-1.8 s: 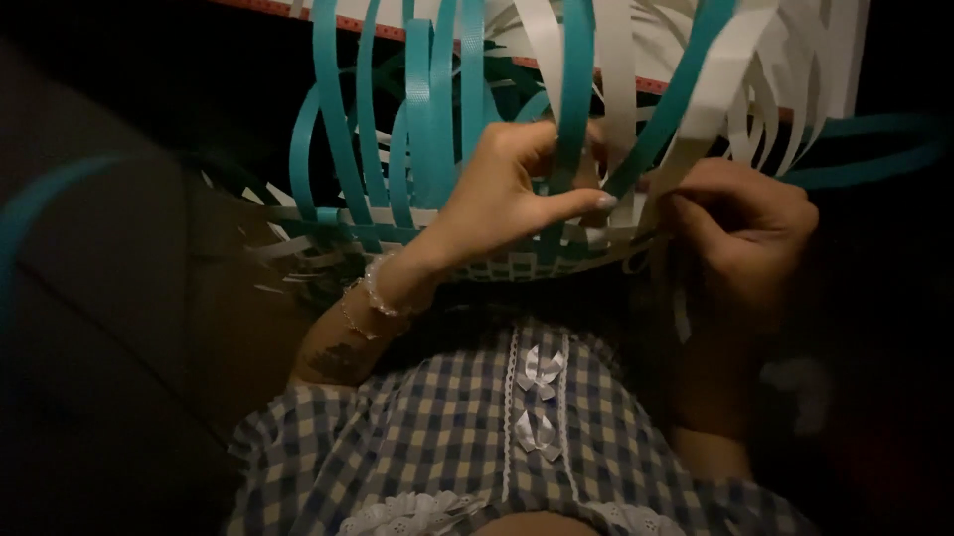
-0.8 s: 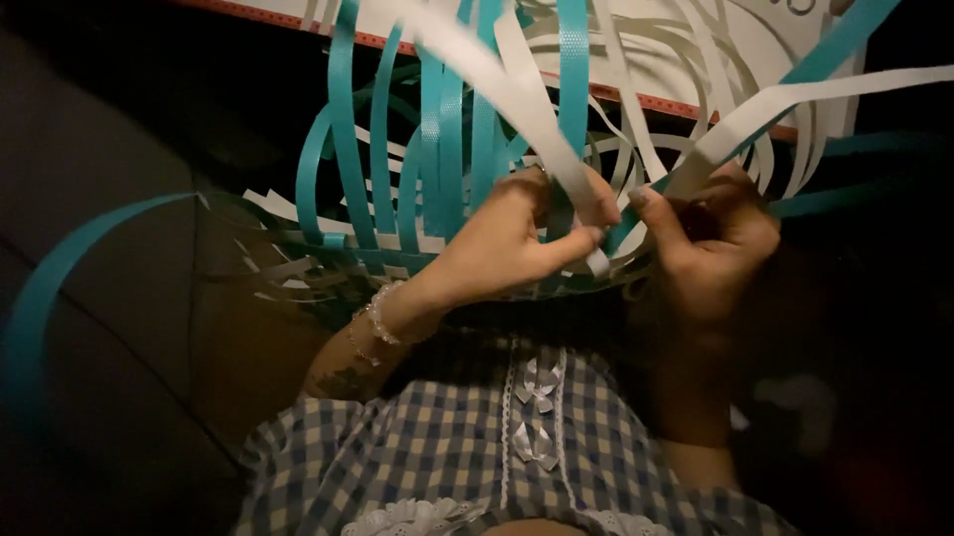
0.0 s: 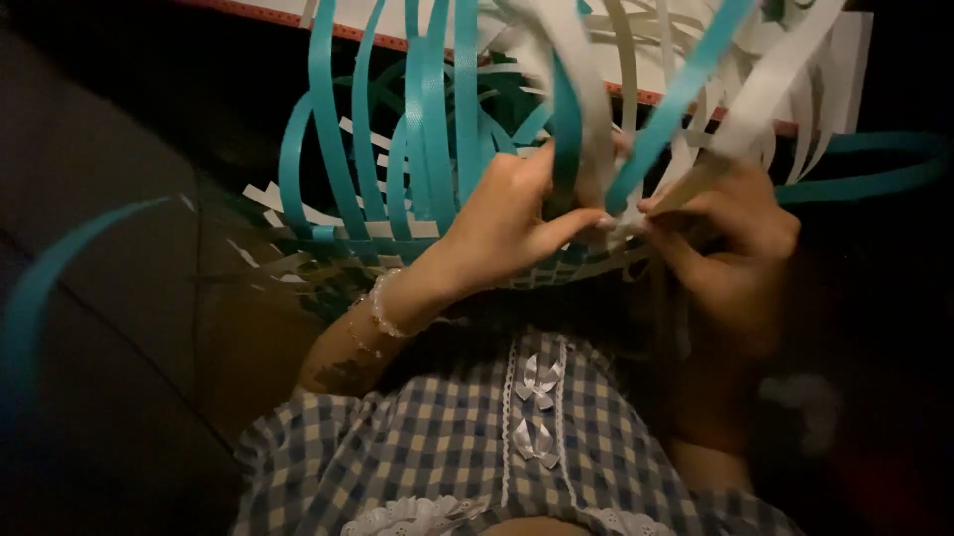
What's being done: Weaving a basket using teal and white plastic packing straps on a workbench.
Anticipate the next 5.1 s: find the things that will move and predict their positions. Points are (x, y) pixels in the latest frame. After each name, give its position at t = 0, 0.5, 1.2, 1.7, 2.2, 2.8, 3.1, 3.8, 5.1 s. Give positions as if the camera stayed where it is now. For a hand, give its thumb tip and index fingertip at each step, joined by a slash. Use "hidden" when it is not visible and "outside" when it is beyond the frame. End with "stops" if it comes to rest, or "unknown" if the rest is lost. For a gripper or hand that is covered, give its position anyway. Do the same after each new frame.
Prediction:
teal and white woven strap basket: (522, 186) (507, 190) (489, 203) (502, 203) (523, 198) (525, 210) (520, 212) (513, 206) (508, 207)
left hand: (609, 221)/(619, 146) (541, 225)/(549, 232) (577, 275)/(592, 235) (573, 227)/(587, 193) (580, 244)/(563, 211) (583, 258)/(571, 212) (583, 239)/(575, 207) (567, 234)/(568, 228) (578, 258)/(584, 244)
right hand: (638, 213)/(648, 203) (631, 196)/(644, 194) (641, 198)/(658, 201) (662, 195)/(680, 209) (671, 212)/(660, 205) (619, 213)/(659, 210) (603, 233)/(632, 173) (606, 218)/(637, 236) (593, 229)/(599, 213)

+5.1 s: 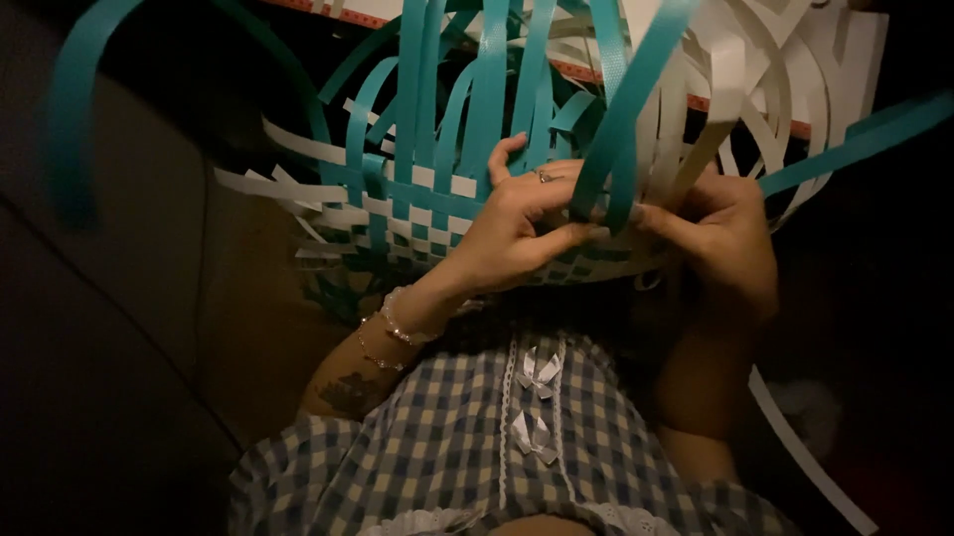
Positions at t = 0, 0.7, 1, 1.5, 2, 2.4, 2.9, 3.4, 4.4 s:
left hand: (605, 231)/(612, 217) (606, 223)/(609, 203) (605, 215)/(597, 196) (614, 221)/(579, 203) (614, 231)/(579, 213) (625, 229)/(586, 214) (620, 217)/(601, 190) (633, 202)/(599, 162) (609, 210)/(588, 165)
right hand: (617, 209)/(624, 195) (634, 220)/(641, 191) (616, 193)/(656, 207) (623, 175)/(657, 172) (670, 233)/(677, 228) (635, 229)/(615, 152) (634, 198)/(673, 177) (634, 211)/(658, 207) (658, 170)/(654, 163)

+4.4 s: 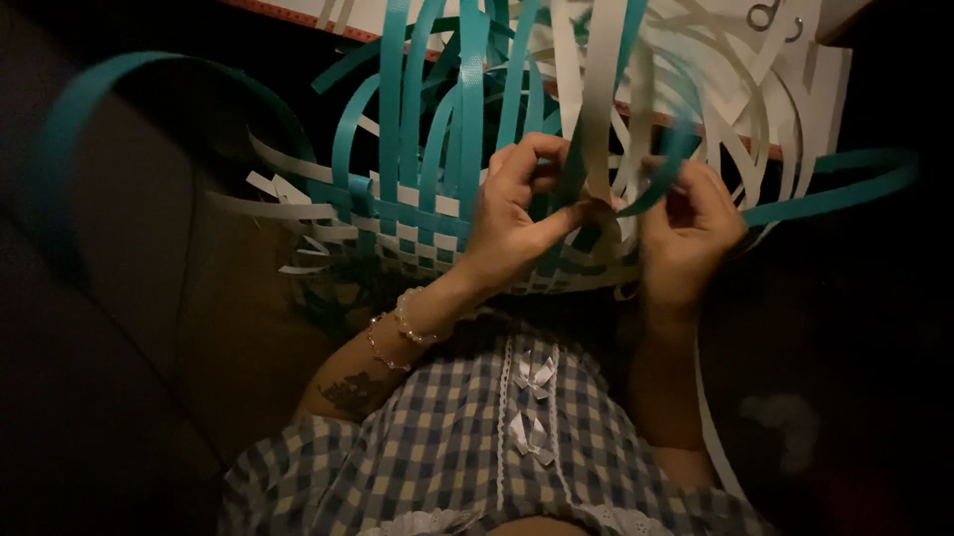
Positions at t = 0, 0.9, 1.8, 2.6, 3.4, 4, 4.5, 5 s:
left hand: (599, 211)/(577, 165) (610, 197)/(576, 154) (605, 208)/(573, 174) (609, 219)/(579, 174) (587, 203)/(531, 126) (585, 200)/(574, 211) (615, 227)/(604, 200) (610, 197)/(621, 185)
right hand: (647, 168)/(643, 162) (642, 197)/(652, 232) (631, 195)/(646, 168) (642, 242)/(632, 229) (604, 244)/(604, 221) (615, 238)/(620, 236) (622, 241)/(616, 231) (645, 231)/(658, 201)

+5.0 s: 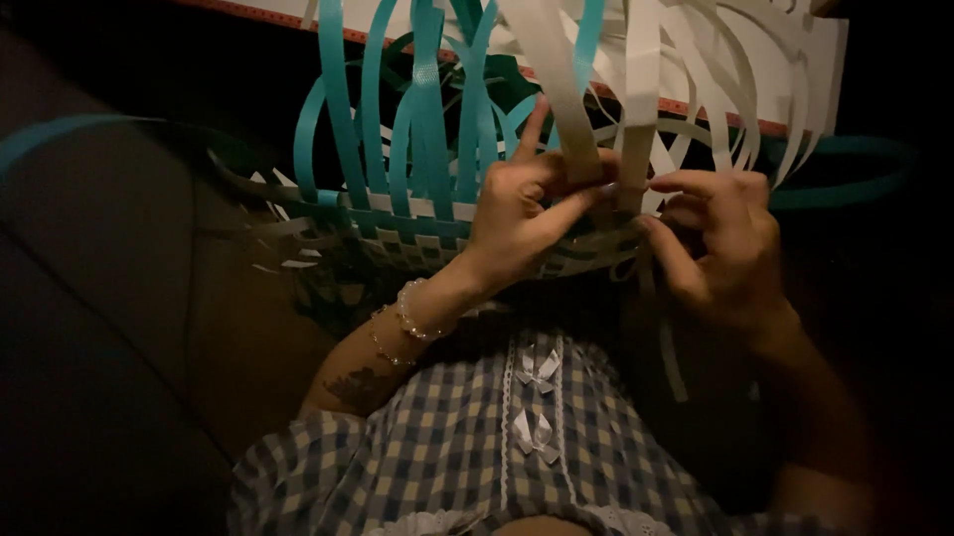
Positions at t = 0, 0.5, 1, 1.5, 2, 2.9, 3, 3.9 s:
left hand: (606, 184)/(618, 170) (630, 236)/(609, 207) (618, 224)/(605, 194) (612, 219)/(603, 174) (613, 210)/(594, 193) (612, 216)/(600, 196) (611, 215)/(597, 194) (618, 229)/(601, 211)
right hand: (649, 215)/(661, 183) (632, 216)/(639, 197) (635, 220)/(644, 206) (708, 248)/(721, 244) (616, 271)/(658, 274) (633, 265)/(643, 251) (638, 284)/(647, 256) (665, 286)/(659, 276)

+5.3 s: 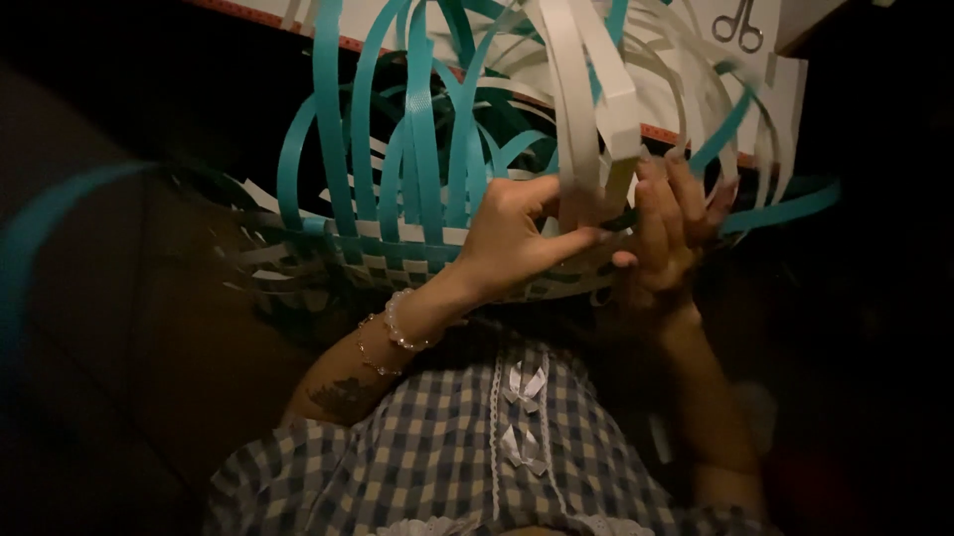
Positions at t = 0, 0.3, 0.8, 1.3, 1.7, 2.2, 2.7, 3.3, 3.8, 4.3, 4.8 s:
left hand: (609, 219)/(577, 224) (610, 225)/(575, 228) (611, 230)/(595, 228) (598, 216)/(617, 183) (554, 201)/(513, 97) (555, 188)/(536, 138) (584, 235)/(593, 197) (587, 201)/(586, 199) (570, 201)/(592, 195) (587, 186)/(605, 181) (598, 202)/(614, 190)
right hand: (602, 264)/(634, 186) (639, 243)/(626, 219) (617, 243)/(632, 207) (590, 232)/(593, 233) (588, 239)/(586, 219) (591, 243)/(590, 223) (584, 244)/(594, 235) (592, 225)/(603, 216) (612, 206)/(612, 227) (599, 195)/(604, 224) (605, 193)/(621, 196)

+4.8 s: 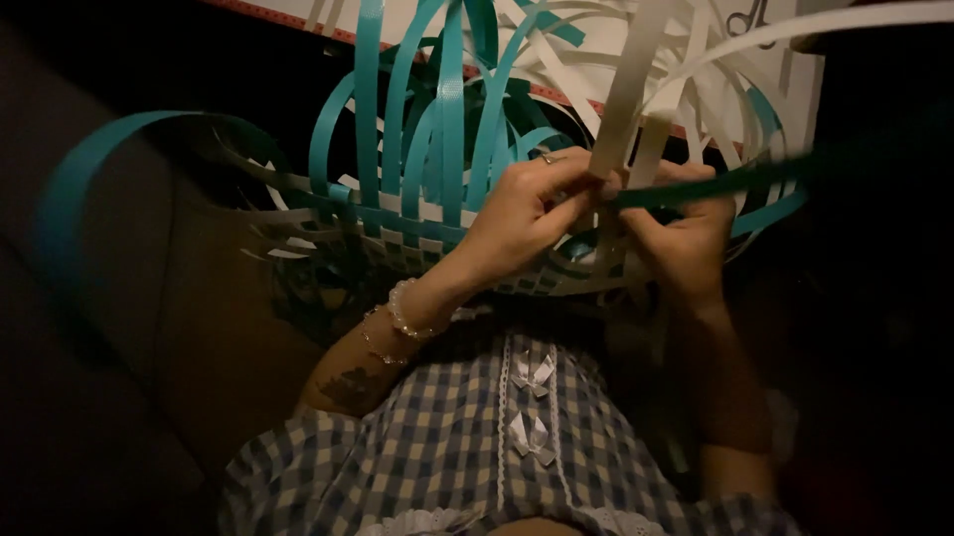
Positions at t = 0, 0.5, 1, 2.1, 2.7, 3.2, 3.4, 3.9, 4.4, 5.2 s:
teal and white woven strap basket: (522, 194) (517, 197) (517, 193) (512, 195) (517, 184) (517, 180) (516, 180) (508, 182) (505, 185) (500, 200)
left hand: (605, 193)/(621, 181) (603, 180)/(614, 158) (599, 184)/(593, 167) (599, 173)/(582, 163) (580, 175)/(573, 160) (593, 187)/(565, 179) (590, 194)/(576, 169) (600, 190)/(589, 178) (600, 188)/(594, 187) (524, 250)/(527, 236)
right hand: (612, 186)/(628, 189) (616, 200)/(619, 213) (613, 186)/(629, 182) (623, 168)/(637, 175) (661, 193)/(669, 203) (640, 208)/(655, 165) (600, 195)/(608, 161) (601, 228)/(604, 224) (582, 236)/(597, 234) (594, 256)/(588, 239)

